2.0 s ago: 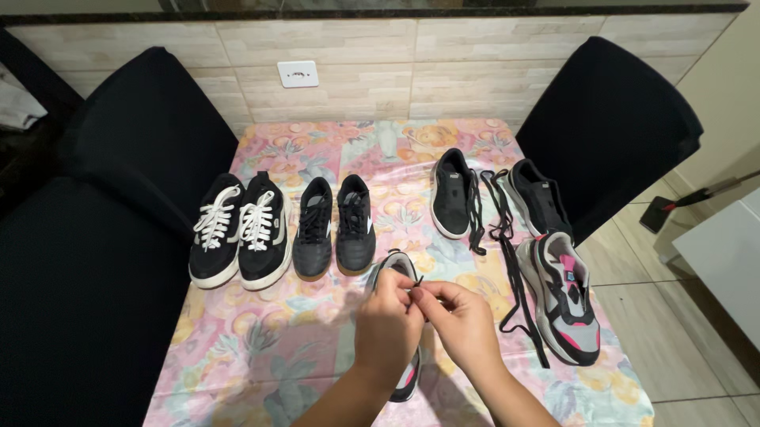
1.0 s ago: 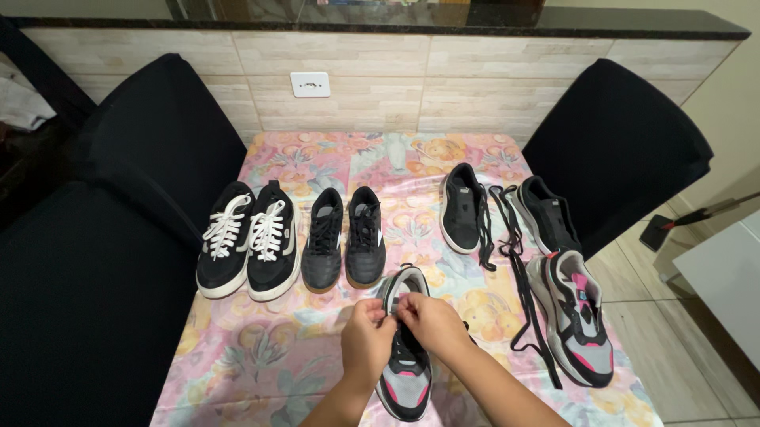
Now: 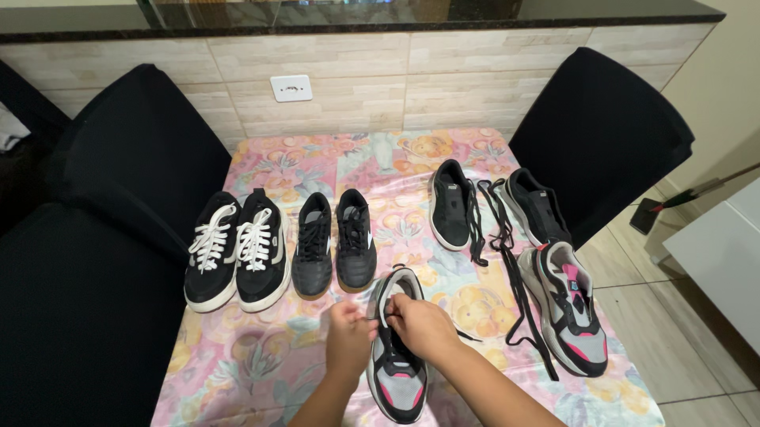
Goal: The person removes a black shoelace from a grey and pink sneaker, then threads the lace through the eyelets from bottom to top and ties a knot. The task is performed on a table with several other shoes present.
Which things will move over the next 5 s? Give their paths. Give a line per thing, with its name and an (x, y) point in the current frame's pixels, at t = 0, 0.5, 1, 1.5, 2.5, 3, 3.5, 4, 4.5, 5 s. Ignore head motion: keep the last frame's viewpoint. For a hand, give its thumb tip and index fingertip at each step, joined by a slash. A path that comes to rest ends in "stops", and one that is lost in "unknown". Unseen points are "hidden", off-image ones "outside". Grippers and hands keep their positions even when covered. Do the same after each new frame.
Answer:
black shoelace: (389, 338) (379, 325) (399, 330) (401, 328) (396, 338) (391, 333) (398, 329) (395, 340) (396, 340) (401, 330)
left hand: (362, 316)/(356, 306) (258, 328)/(253, 321) (373, 312)/(368, 313) (358, 318)/(360, 318) (376, 312)/(367, 301) (361, 317)/(358, 318) (313, 304)/(319, 317) (383, 313)/(372, 301) (380, 318)/(370, 305) (367, 286)/(374, 274)
right hand: (391, 320)/(395, 312) (420, 317)/(409, 302) (426, 315)/(430, 313) (438, 313)/(438, 311) (390, 315)/(391, 314) (398, 312)/(394, 312) (446, 337)/(443, 339) (387, 311)/(387, 315) (394, 319)/(389, 315) (451, 326)/(447, 321)

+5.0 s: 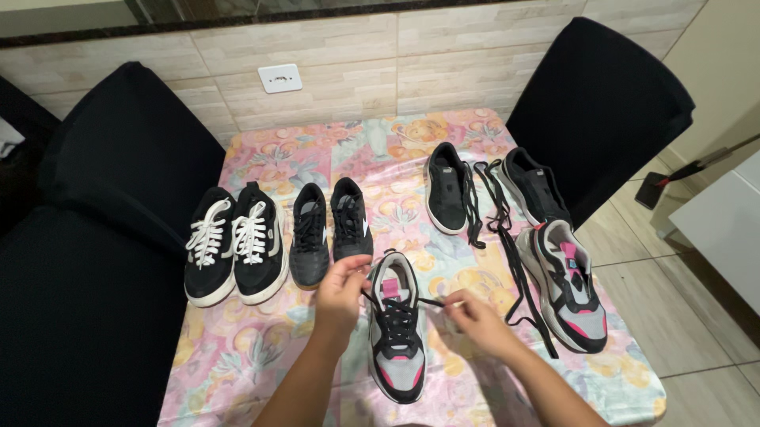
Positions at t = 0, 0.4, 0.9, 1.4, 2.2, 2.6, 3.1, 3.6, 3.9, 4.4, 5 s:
left hand: (360, 274)/(367, 261) (410, 289)/(417, 282) (393, 296)/(402, 291) (395, 284)/(400, 277) (382, 311)/(377, 307) (380, 290)/(379, 300) (387, 294)/(392, 285) (392, 290)/(391, 283) (393, 296)/(398, 283) stops
right hand: (447, 309)/(444, 305) (416, 273)/(412, 264) (424, 241)/(416, 280) (423, 253)/(415, 258) (416, 306)/(423, 297) (413, 289)/(422, 295) (415, 287)/(408, 287) (407, 294)/(402, 289) (402, 295)/(406, 288) (404, 295)/(410, 287) (406, 294)/(415, 291)

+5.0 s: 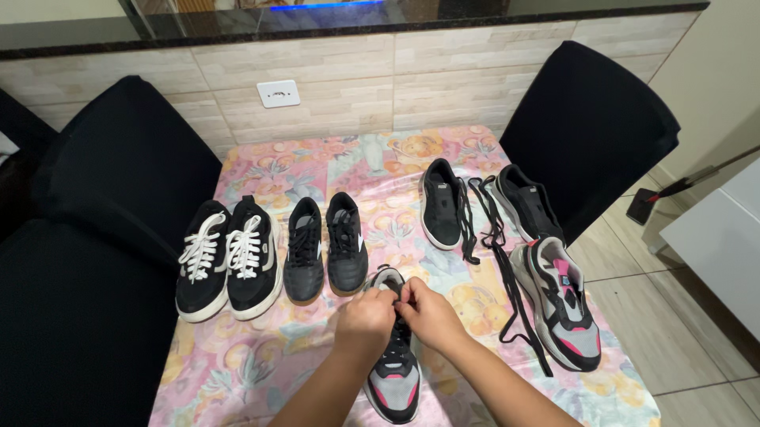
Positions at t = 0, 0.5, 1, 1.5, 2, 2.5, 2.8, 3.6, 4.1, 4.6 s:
grey and pink sneaker: (394, 353) (394, 353) (394, 353) (394, 353) (387, 347) (211, 390) (160, 421) outside stops
black shoelace: (398, 334) (398, 330) (393, 323) (394, 333) (388, 333) (225, 371) (186, 399) (226, 399) stops
grey and pink sneaker: (560, 304) (560, 304) (560, 304) (560, 304) (560, 304) (560, 304) (560, 304) (560, 304) (406, 301) (447, 327)
black shoelace: (515, 305) (515, 305) (515, 305) (515, 305) (515, 305) (515, 305) (515, 305) (515, 305) (369, 308) (386, 339)
left hand: (390, 304)/(394, 297) (390, 305)/(391, 300) (379, 321)/(376, 316) (381, 327)/(376, 294) (377, 327)/(371, 308) (200, 376)/(207, 341) (160, 402)/(163, 367) (276, 352)/(281, 333) (376, 325)/(374, 306) (372, 319)/(368, 306)
right hand: (402, 308)/(411, 305) (397, 298)/(395, 299) (414, 292)/(411, 295) (421, 308)/(420, 302) (410, 327)/(400, 324) (391, 357)/(382, 352) (384, 359)/(374, 358) (385, 328)/(379, 323) (413, 337)/(419, 310) (447, 352)/(457, 340)

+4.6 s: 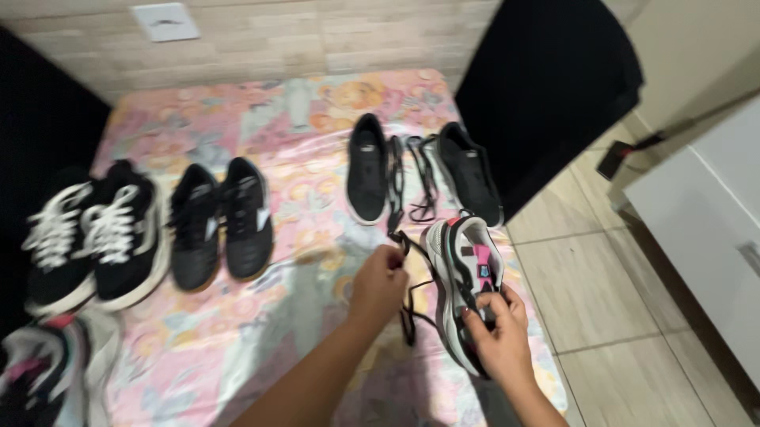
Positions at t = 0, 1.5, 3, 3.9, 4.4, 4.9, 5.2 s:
black shoelace: (408, 291) (430, 318) (370, 303) stops
left hand: (397, 270)/(396, 257) (448, 279)/(460, 274) (453, 314)/(450, 315) (441, 311)/(432, 315) (446, 316)/(436, 313) (455, 314)/(458, 294) (449, 315)/(444, 296)
right hand: (465, 313)/(477, 304) (451, 299)/(452, 283) (470, 319)/(474, 315) (455, 320)/(456, 310) (462, 314)/(455, 307) (455, 312)/(457, 307) (454, 311)/(455, 308)

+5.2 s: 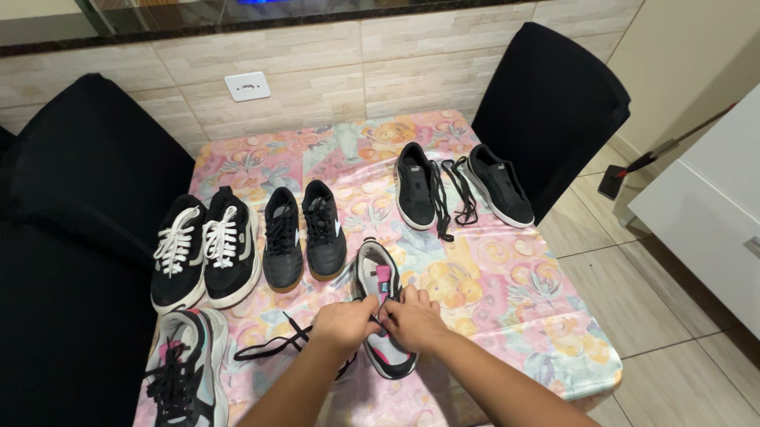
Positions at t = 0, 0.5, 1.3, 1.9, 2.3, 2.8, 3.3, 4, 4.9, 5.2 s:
black shoelace: (297, 339) (294, 342) (376, 323) (306, 341) stops
left hand: (377, 330)/(368, 312) (374, 338)/(370, 316) (382, 310)/(387, 300) (379, 286)/(381, 284) (386, 315)/(387, 306) (394, 313)/(386, 298) (398, 314)/(393, 307) (393, 330)/(388, 310) (382, 318)/(384, 310) (389, 310)/(389, 311)
right hand: (382, 324)/(384, 321) (383, 322)/(384, 316) (468, 283)/(464, 283) (408, 325)/(413, 309) (403, 340)/(410, 313) (408, 335)/(411, 317) (408, 333)/(405, 320) (439, 312)/(440, 312) (472, 291)/(480, 284) (408, 314)/(407, 306)

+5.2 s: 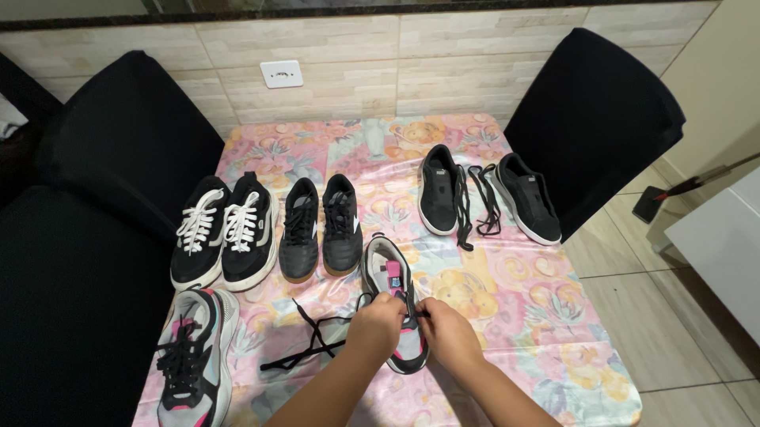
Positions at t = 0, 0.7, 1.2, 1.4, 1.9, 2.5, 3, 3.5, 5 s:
black shoelace: (319, 336) (320, 333) (443, 313) (453, 312) (466, 306) (381, 329) (384, 331) (397, 327) (403, 330)
left hand: (403, 314)/(402, 314) (406, 321)/(400, 317) (405, 324)/(400, 322) (405, 325)/(398, 322) (403, 327)/(396, 323) (305, 305)/(286, 301) (298, 303)/(293, 302) (379, 273)/(386, 259) (385, 327)/(384, 320)
right hand: (421, 320)/(421, 311) (438, 312)/(442, 317) (525, 301)/(527, 308) (563, 296)/(565, 301) (598, 278)/(596, 288) (476, 339)/(463, 315) (457, 345)/(452, 337) (436, 293)/(433, 286) (425, 315)/(425, 313)

